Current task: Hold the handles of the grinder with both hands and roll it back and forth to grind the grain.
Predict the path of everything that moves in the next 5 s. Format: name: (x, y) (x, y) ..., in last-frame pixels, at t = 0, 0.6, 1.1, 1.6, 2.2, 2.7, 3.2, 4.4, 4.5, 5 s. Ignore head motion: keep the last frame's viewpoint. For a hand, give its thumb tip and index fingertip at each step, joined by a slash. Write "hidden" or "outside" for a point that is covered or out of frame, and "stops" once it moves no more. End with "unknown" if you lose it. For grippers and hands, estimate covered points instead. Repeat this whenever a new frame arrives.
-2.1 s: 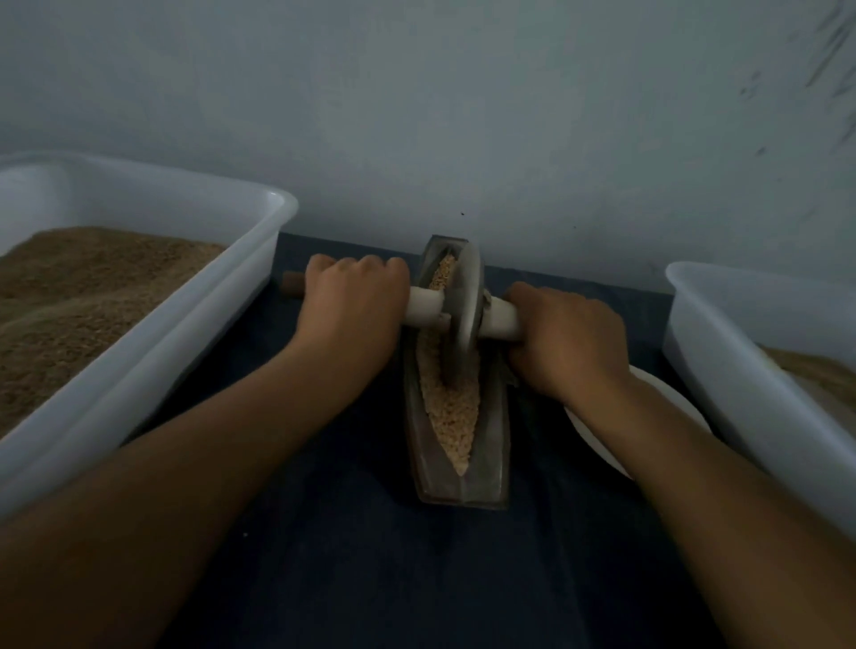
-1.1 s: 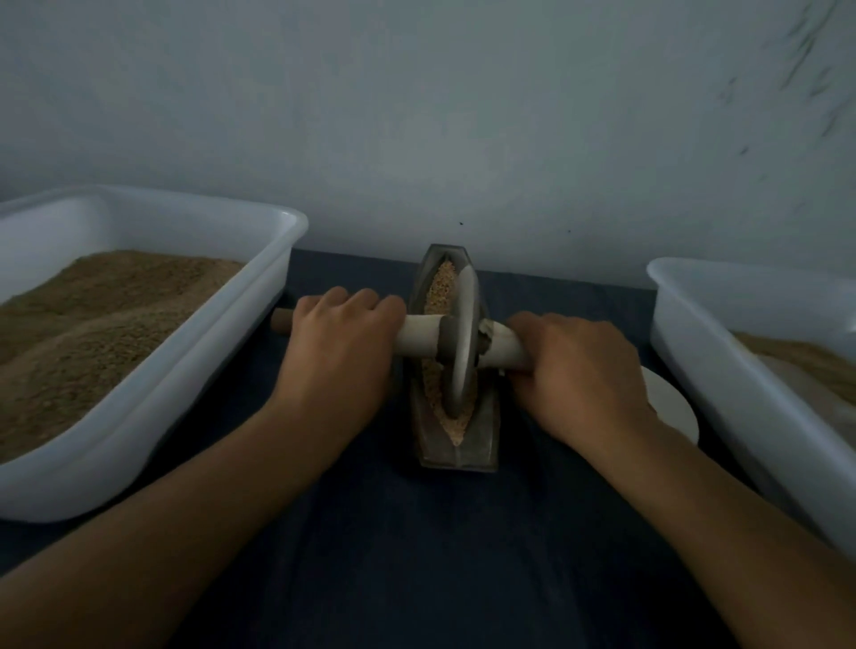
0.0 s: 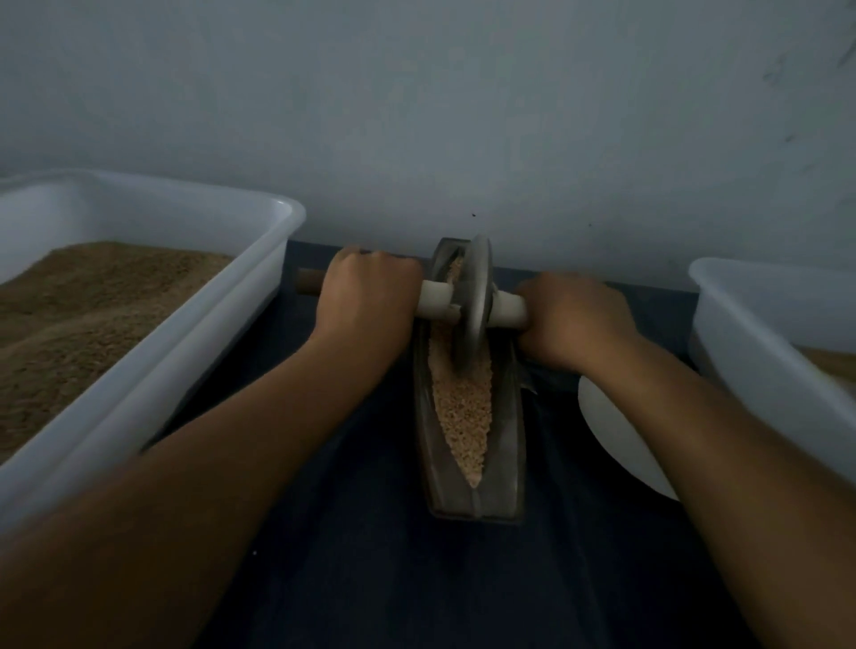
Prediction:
metal grinding wheel with handles: (473, 304) (485, 353) (474, 312) (469, 297) (471, 351) (482, 335) (472, 289) (480, 333) (474, 318) (464, 290)
left hand: (400, 297)/(402, 287) (385, 358)/(396, 338) (391, 299)/(396, 270) (404, 298)/(405, 272) (386, 375)/(384, 347) (399, 339)/(401, 301) (397, 281)/(403, 265) (399, 334)/(401, 307) (401, 311)/(402, 292) (400, 292)/(398, 273)
right hand: (515, 329)/(519, 316) (530, 381)/(521, 352) (514, 332)/(515, 318) (511, 315)/(516, 304) (527, 375)/(531, 353) (520, 361)/(527, 339) (508, 307)/(504, 281) (526, 358)/(533, 341) (519, 341)/(525, 322) (509, 303)/(509, 292)

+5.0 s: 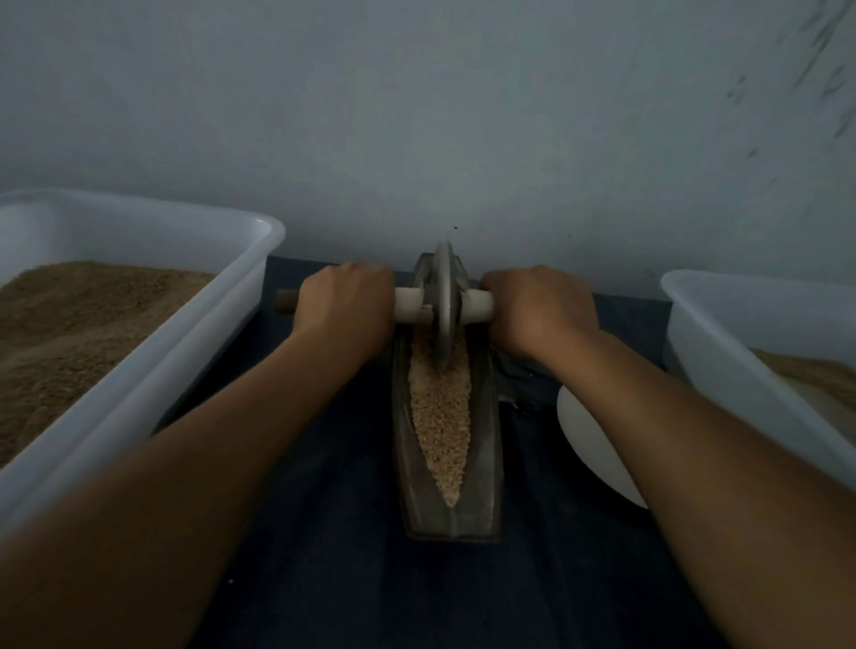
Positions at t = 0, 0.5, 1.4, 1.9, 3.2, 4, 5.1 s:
metal grinding wheel with handles: (444, 305) (450, 354) (449, 314) (447, 321) (448, 305) (455, 368) (451, 311)
left hand: (381, 308)/(379, 290) (378, 364)/(371, 336) (383, 328)/(379, 304) (380, 332)/(376, 309) (382, 313)/(381, 290) (375, 373)/(371, 360) (383, 304)/(383, 285)
right hand: (489, 317)/(489, 306) (507, 379)/(519, 360) (486, 328)/(481, 307) (496, 337)/(499, 320) (485, 326)/(477, 260) (504, 394)/(509, 363) (494, 332)/(498, 325)

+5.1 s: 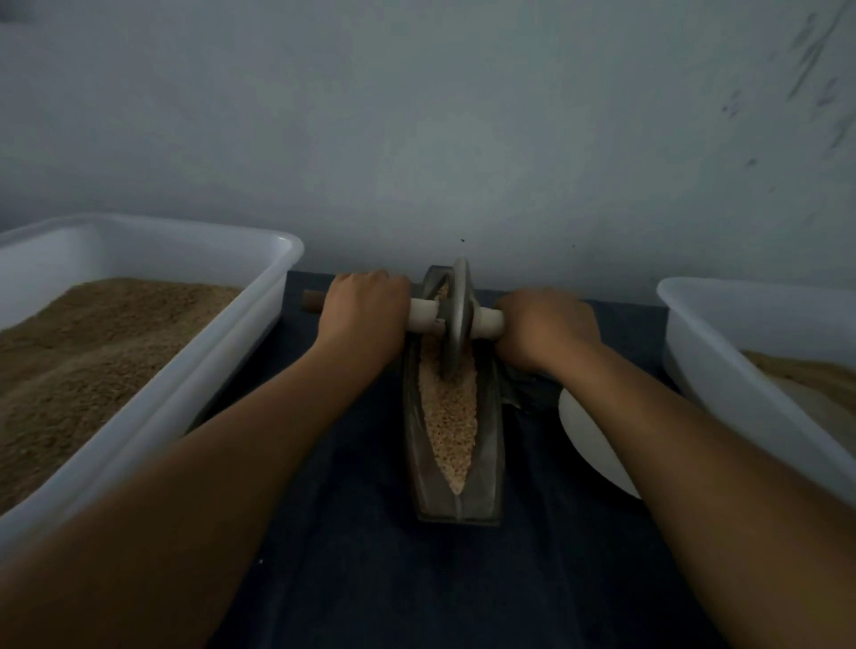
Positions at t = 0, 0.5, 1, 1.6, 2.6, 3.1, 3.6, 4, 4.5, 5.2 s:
metal grinding wheel with handles: (457, 318) (466, 360) (457, 352) (456, 314) (465, 373) (458, 325) (459, 327) (468, 373) (456, 355) (456, 324)
left hand: (394, 313)/(394, 296) (392, 373)/(391, 353) (391, 366)/(387, 341) (392, 314)/(393, 299) (387, 379)/(386, 360) (396, 325)/(397, 307) (391, 330)/(392, 314) (393, 362)/(391, 350) (385, 360)/(381, 344) (393, 330)/(390, 311)
right hand: (498, 338)/(502, 331) (508, 381)/(512, 369) (500, 375)/(505, 354) (495, 326)/(500, 318) (525, 402)/(537, 390) (499, 339)/(504, 325) (497, 346)/(506, 337) (523, 408)/(538, 392) (509, 373)/(520, 358) (495, 342)/(498, 327)

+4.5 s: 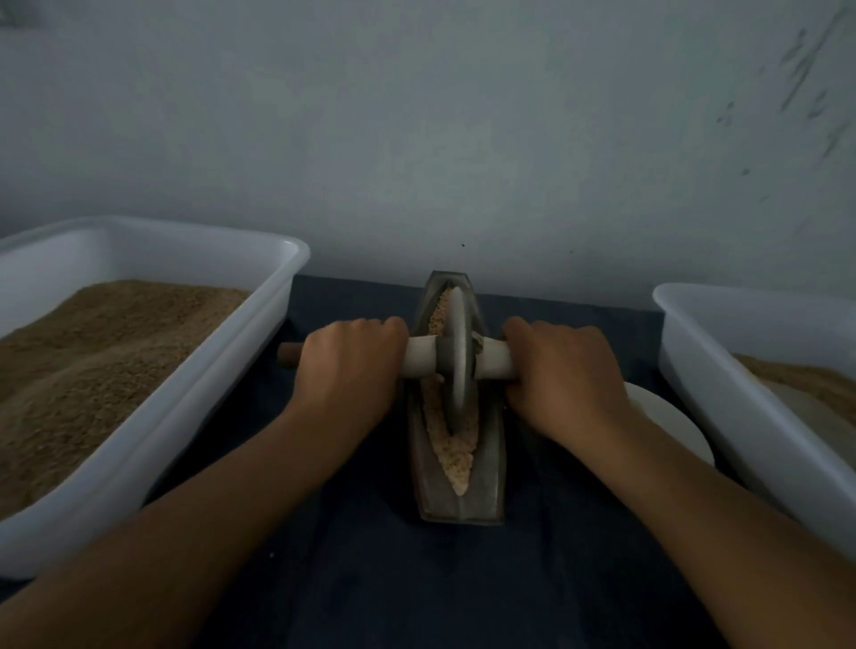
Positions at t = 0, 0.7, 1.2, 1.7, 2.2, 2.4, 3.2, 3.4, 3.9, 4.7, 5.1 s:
metal grinding wheel with handles: (459, 357) (458, 327) (465, 375) (464, 348) (460, 316) (457, 329) (456, 366) (457, 343) (454, 329) (456, 367) (455, 330)
left hand: (389, 362)/(387, 346) (396, 333)/(394, 315) (398, 373)/(392, 355) (396, 350)/(398, 322) (396, 322)/(396, 290) (389, 339)/(387, 322) (384, 379)/(383, 354) (388, 350)/(388, 327) (396, 332)/(396, 315) (392, 376)/(392, 348) (393, 330)/(391, 315)
right hand: (510, 375)/(520, 360) (496, 345)/(498, 331) (532, 408)/(543, 391) (503, 366)/(511, 347) (491, 333)/(495, 318) (499, 347)/(504, 331) (518, 385)/(529, 375) (501, 354)/(505, 337) (496, 338)/(499, 330) (510, 383)/(519, 372) (497, 345)/(500, 333)

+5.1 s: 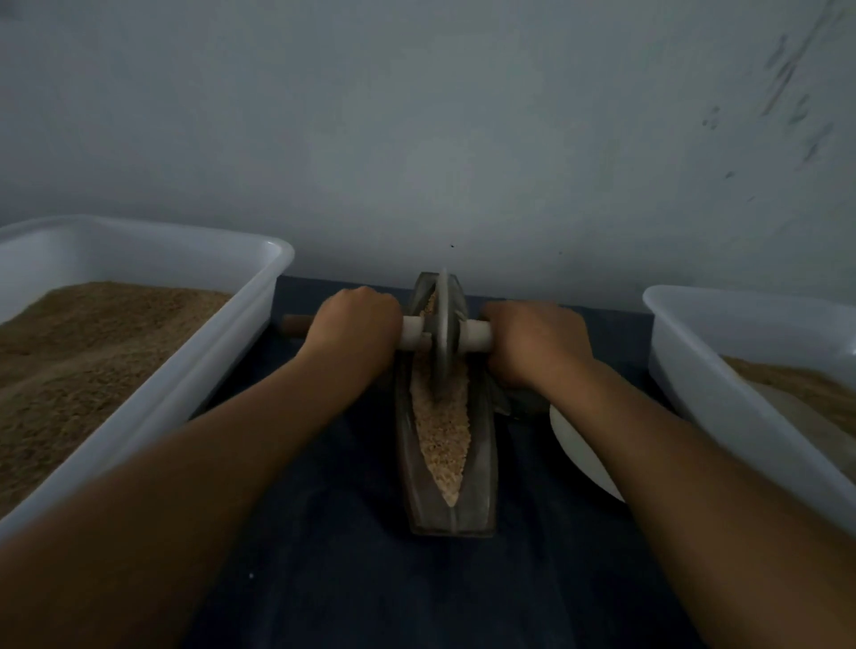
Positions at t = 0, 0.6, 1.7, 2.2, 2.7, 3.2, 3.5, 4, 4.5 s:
metal grinding wheel with handles: (444, 333) (451, 355) (447, 322) (446, 350) (445, 378) (451, 336) (444, 319) (455, 361) (459, 374)
left hand: (381, 334)/(378, 318) (385, 355)/(386, 334) (380, 329)/(379, 298) (376, 363)/(371, 335) (376, 401)/(368, 374) (381, 339)/(386, 307) (381, 329)/(383, 298) (383, 371)/(380, 348) (391, 384)/(387, 355)
right hand: (487, 348)/(490, 336) (493, 377)/(498, 361) (487, 334)/(485, 322) (491, 367)/(500, 358) (501, 392)/(513, 382) (489, 359)/(493, 341) (489, 341)/(491, 320) (497, 390)/(502, 373) (498, 400)/(511, 383)

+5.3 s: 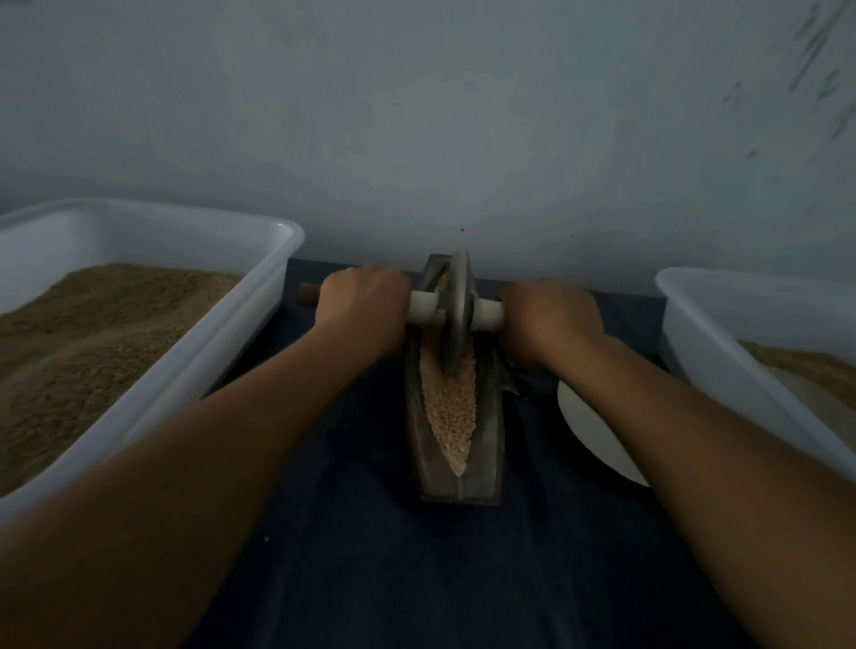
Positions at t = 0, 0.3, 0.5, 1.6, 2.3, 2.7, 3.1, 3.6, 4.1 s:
metal grinding wheel with handles: (457, 312) (465, 338) (472, 356) (457, 313) (460, 350) (458, 308) (456, 313) (468, 357) (460, 328)
left hand: (394, 316)/(393, 299) (395, 348)/(395, 319) (397, 365)/(395, 339) (395, 322)/(392, 299) (401, 367)/(397, 339) (402, 324)/(407, 282) (392, 318)/(393, 294) (393, 361)/(398, 340) (394, 332)/(404, 300)
right hand: (498, 328)/(505, 315) (499, 359)/(513, 344) (516, 376)/(534, 368) (499, 330)/(503, 318) (512, 368)/(522, 352) (494, 324)/(494, 312) (501, 327)/(505, 319) (515, 380)/(530, 369) (499, 344)/(506, 331)

